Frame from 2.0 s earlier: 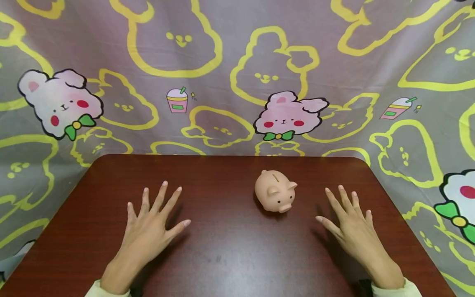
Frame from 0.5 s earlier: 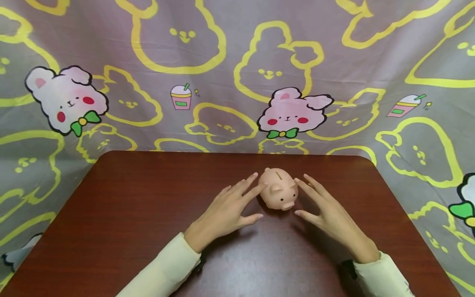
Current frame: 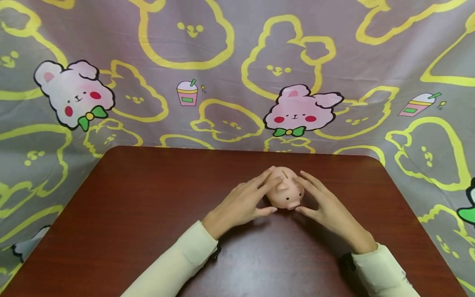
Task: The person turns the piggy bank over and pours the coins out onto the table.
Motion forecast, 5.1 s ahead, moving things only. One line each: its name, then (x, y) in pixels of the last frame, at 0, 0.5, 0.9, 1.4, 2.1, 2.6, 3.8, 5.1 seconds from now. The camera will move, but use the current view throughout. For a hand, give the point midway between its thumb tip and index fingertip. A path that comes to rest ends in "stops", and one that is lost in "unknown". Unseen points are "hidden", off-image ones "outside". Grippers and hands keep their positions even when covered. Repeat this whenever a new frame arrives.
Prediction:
right hand: (296, 194) (293, 193) (293, 195) (292, 198) (291, 200) (292, 198) (291, 203) (293, 203)

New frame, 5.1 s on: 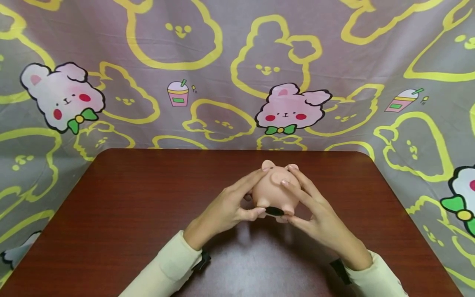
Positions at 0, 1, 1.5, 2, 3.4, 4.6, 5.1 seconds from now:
left hand: (266, 191) (269, 207) (270, 207) (270, 206) (273, 200) stops
right hand: (283, 200) (285, 200) (285, 200) (283, 199) (275, 205) stops

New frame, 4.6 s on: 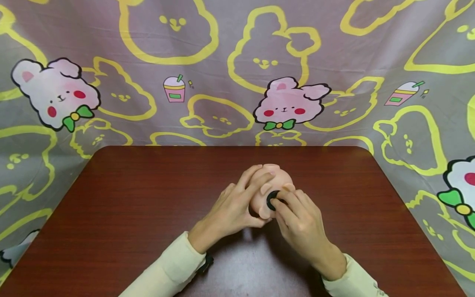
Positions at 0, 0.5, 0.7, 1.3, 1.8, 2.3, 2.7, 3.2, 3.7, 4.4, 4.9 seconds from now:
pink piggy bank: (272, 191) (272, 191) (272, 191) (271, 190) (271, 191) (264, 189) stops
round black stopper: (275, 200) (275, 200) (275, 200) (275, 199) (278, 199) (304, 196) (323, 192) (331, 194) (332, 198) stops
left hand: (272, 198) (272, 197) (271, 197) (271, 197) (271, 196) (265, 195) stops
right hand: (273, 201) (273, 201) (275, 201) (277, 201) (281, 201) (304, 199) (324, 195) (333, 195) (333, 199) stops

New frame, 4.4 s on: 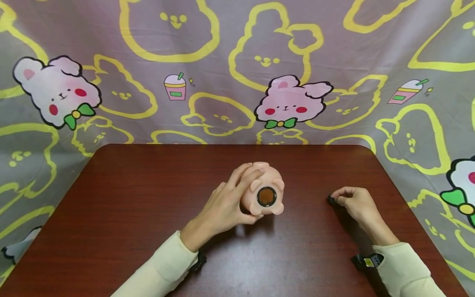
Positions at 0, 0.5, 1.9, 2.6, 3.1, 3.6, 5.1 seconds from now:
left hand: (263, 193) (264, 194) (260, 200) (262, 202) (262, 203) (260, 194) (257, 189)
right hand: (335, 200) (337, 199) (285, 179) (276, 178) (273, 180) (271, 184) (269, 193)

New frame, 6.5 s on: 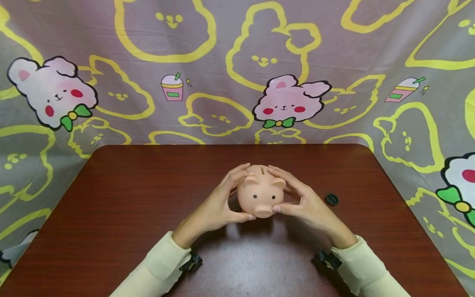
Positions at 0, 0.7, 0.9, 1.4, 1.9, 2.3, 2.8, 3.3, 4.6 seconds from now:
right hand: (271, 188) (271, 190) (270, 193) (267, 199) (266, 200) (267, 205) (268, 203) (268, 197) (271, 185)

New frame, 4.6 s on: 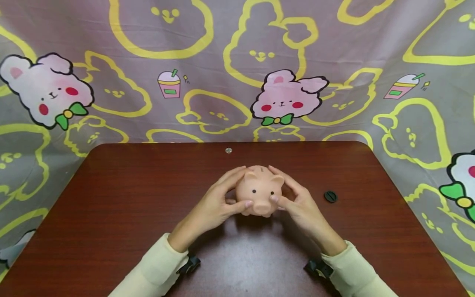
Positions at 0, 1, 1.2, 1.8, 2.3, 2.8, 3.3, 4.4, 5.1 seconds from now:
left hand: (252, 186) (245, 199) (247, 195) (253, 188) (259, 190) (255, 186) (251, 187) (251, 178) (251, 187)
right hand: (270, 182) (259, 193) (263, 190) (268, 184) (269, 188) (270, 183) (264, 182) (267, 181) (269, 187)

